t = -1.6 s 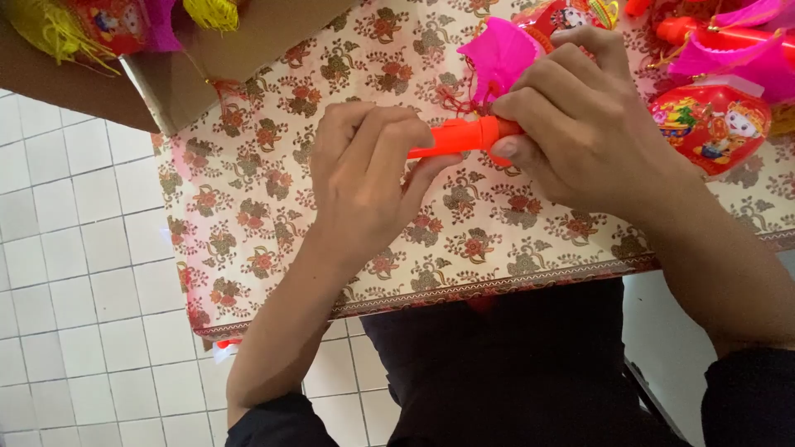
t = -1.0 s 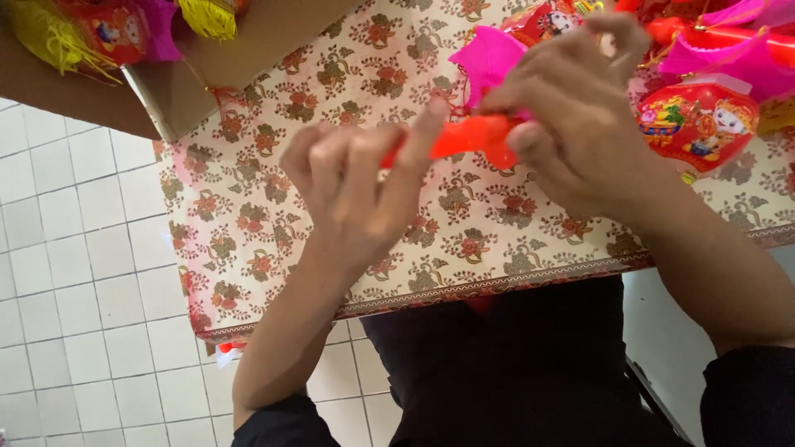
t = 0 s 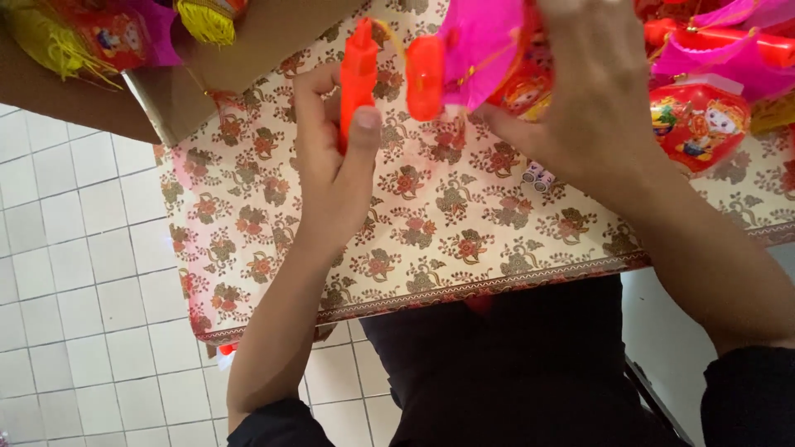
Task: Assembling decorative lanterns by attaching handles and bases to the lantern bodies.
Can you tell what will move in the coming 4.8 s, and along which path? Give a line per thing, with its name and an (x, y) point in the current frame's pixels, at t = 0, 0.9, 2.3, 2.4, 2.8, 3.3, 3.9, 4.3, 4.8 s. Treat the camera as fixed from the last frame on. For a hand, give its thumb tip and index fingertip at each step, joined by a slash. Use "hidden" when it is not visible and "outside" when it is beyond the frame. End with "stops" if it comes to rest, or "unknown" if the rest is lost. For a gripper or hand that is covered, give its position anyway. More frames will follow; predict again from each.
red toy lantern with pink roof and orange handle: (499, 60) (476, 87) (474, 126) (474, 126) (476, 124) (451, 120) (421, 107) (454, 124) (431, 99)
left hand: (370, 109)/(360, 77) (354, 127)/(387, 83) (341, 151)/(376, 134) (342, 152)/(380, 120) (340, 126)/(383, 113) (452, 190)/(403, 102) (434, 170)/(351, 91) (475, 211)/(439, 149) (452, 186)/(398, 106)
right hand: (470, 101)/outside (502, 115)/(554, 5) (527, 109)/(507, 41) (526, 116)/(508, 35) (527, 105)/(511, 33) (496, 173)/(516, 24) (598, 116)/(650, 43) (491, 197)/(489, 170) (463, 187)/(464, 167)

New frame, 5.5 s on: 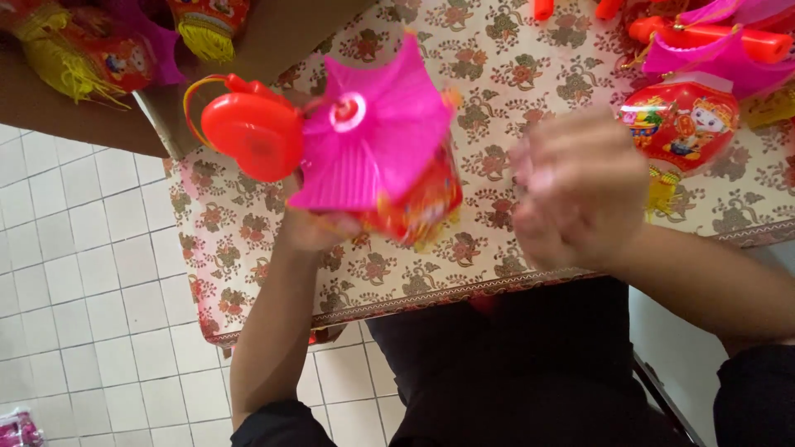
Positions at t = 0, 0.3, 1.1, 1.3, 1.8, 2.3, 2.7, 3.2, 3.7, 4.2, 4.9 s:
red toy lantern with pink roof and orange handle: (383, 161) (382, 185) (349, 197) (357, 197) (282, 209) (420, 234) (416, 253) (348, 125) (363, 97) (355, 91) (361, 91)
left hand: (330, 150)/(370, 152) (306, 133)/(346, 118) (257, 202)/(259, 135) (251, 205)/(243, 70) (286, 189)/(310, 67) (363, 221)/(407, 147) (368, 198)/(413, 167) (307, 180)/(314, 133) (299, 140)/(313, 88) (316, 154)/(305, 99) (316, 148)/(323, 116)
right hand: (524, 197)/(536, 222) (464, 181)/(471, 165) (440, 208)/(448, 165) (443, 191)/(453, 185) (433, 217)/(441, 228) (447, 191)/(451, 144) (461, 169)/(446, 169) (488, 124)/(474, 136) (422, 199)/(435, 200) (424, 202)/(460, 166) (422, 199)/(430, 201)

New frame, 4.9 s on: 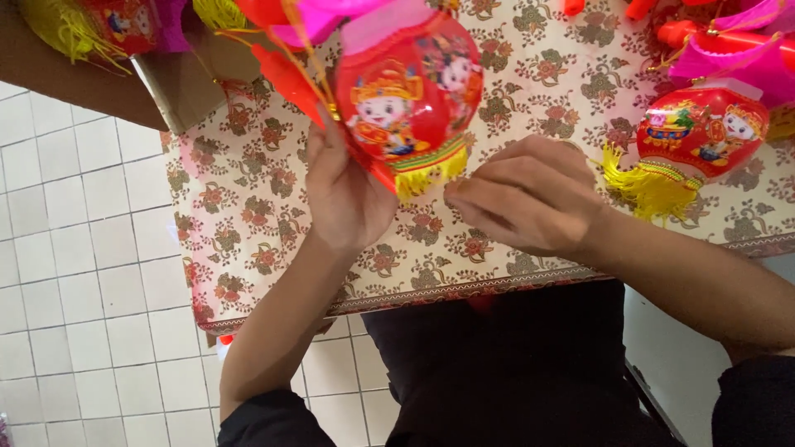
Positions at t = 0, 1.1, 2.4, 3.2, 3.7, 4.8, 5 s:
red toy lantern with pink roof and orange handle: (397, 68) (374, 70) (374, 92) (388, 88) (432, 99) (418, 75) (401, 71)
left hand: (344, 126)/(355, 92) (333, 145)/(325, 84) (310, 144)/(309, 77) (326, 146)/(328, 84) (369, 145)/(357, 91) (361, 124)/(348, 107) (351, 123)/(342, 88)
right hand: (449, 188)/(457, 189) (457, 184)/(478, 170) (439, 213)/(456, 223) (430, 217)/(455, 229) (457, 187)/(471, 212) (479, 159)/(470, 171) (455, 170)/(450, 187)

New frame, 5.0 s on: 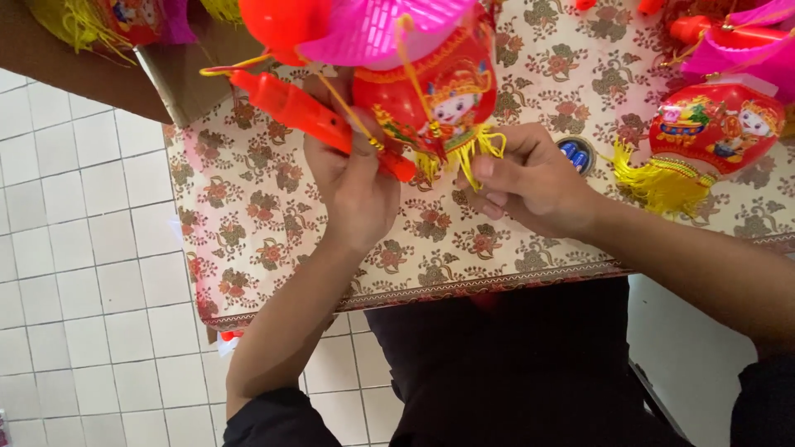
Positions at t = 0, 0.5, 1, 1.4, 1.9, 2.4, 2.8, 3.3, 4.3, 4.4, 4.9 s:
red toy lantern with pink roof and orange handle: (416, 65) (401, 55) (435, 67) (435, 70) (427, 70) (376, 50) (453, 77) (413, 54) (424, 93) (439, 98) (399, 78)
left hand: (363, 117)/(354, 82) (345, 110)/(326, 61) (382, 118)/(378, 99) (378, 118)/(371, 90) (375, 114)/(362, 71) (332, 103)/(301, 58) (415, 131)/(401, 133) (393, 98)/(366, 129) (354, 127)/(348, 90) (372, 130)/(365, 126) (328, 128)/(325, 84)
right hand: (469, 166)/(462, 183) (468, 159)/(439, 139) (471, 144)/(464, 140) (475, 153)/(480, 146) (485, 140)/(475, 162) (461, 151)/(451, 171) (448, 177)/(439, 174) (441, 178)/(460, 210) (449, 199)/(452, 157) (462, 202)/(457, 186) (471, 217)/(503, 194)

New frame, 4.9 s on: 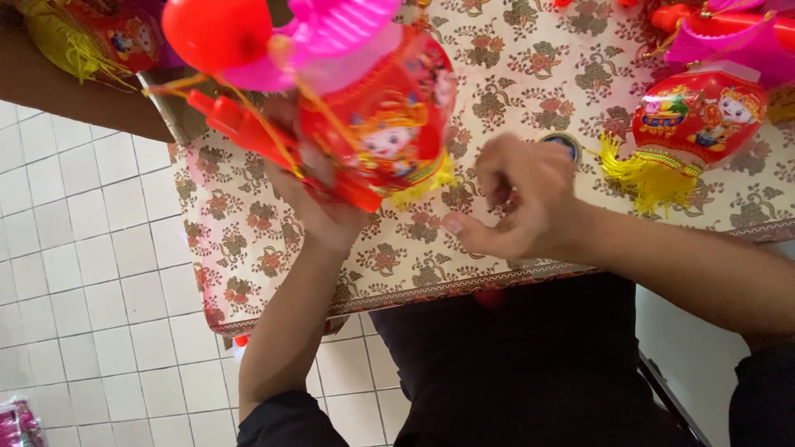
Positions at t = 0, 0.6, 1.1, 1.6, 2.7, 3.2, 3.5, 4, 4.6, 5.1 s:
red toy lantern with pink roof and orange handle: (370, 89) (372, 76) (411, 90) (361, 73) (405, 90) (493, 84) (494, 77) (494, 72) (479, 63) (465, 76)
left hand: (306, 140)/(300, 100) (340, 134)/(307, 103) (376, 140)/(353, 129) (324, 115)/(306, 101) (360, 148)/(348, 156) (379, 102)/(368, 85) (348, 111)/(340, 68) (357, 129)/(354, 77) (379, 114)/(364, 64) (395, 116)/(360, 65)
right hand: (454, 219)/(485, 195) (445, 178)/(490, 204) (467, 152)/(491, 147) (463, 179)/(463, 195) (483, 174)/(529, 94) (515, 133)/outside (521, 108)/(571, 36) (537, 91)/(544, 19) (494, 93)/(540, 23) (460, 133)/(605, 65)

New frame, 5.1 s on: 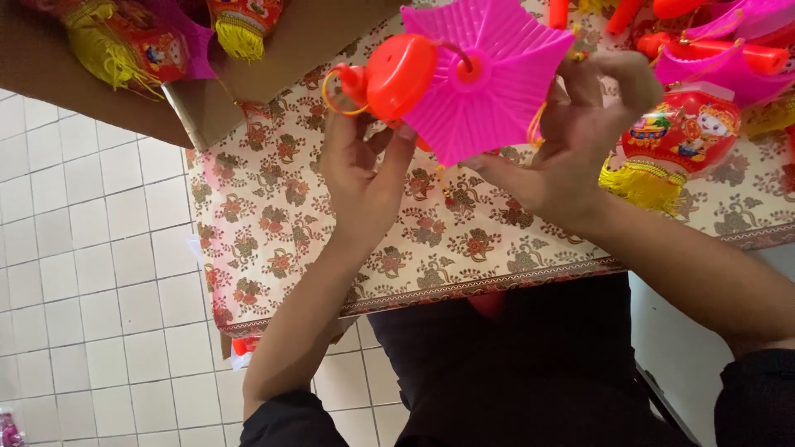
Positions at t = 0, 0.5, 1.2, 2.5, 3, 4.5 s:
red toy lantern with pink roof and orange handle: (472, 87) (475, 92) (445, 89) (449, 97) (409, 75) (443, 151)
left hand: (408, 122)/(378, 77) (393, 130)/(377, 105) (432, 150)/(408, 143) (449, 150)/(433, 150) (417, 130)/(384, 98) (393, 176)/(399, 139)
right hand: (466, 138)/(595, 77) (472, 159)/(562, 117) (483, 115)/(506, 91) (446, 178)/(480, 162) (452, 172)/(461, 180) (529, 96)/(531, 98)

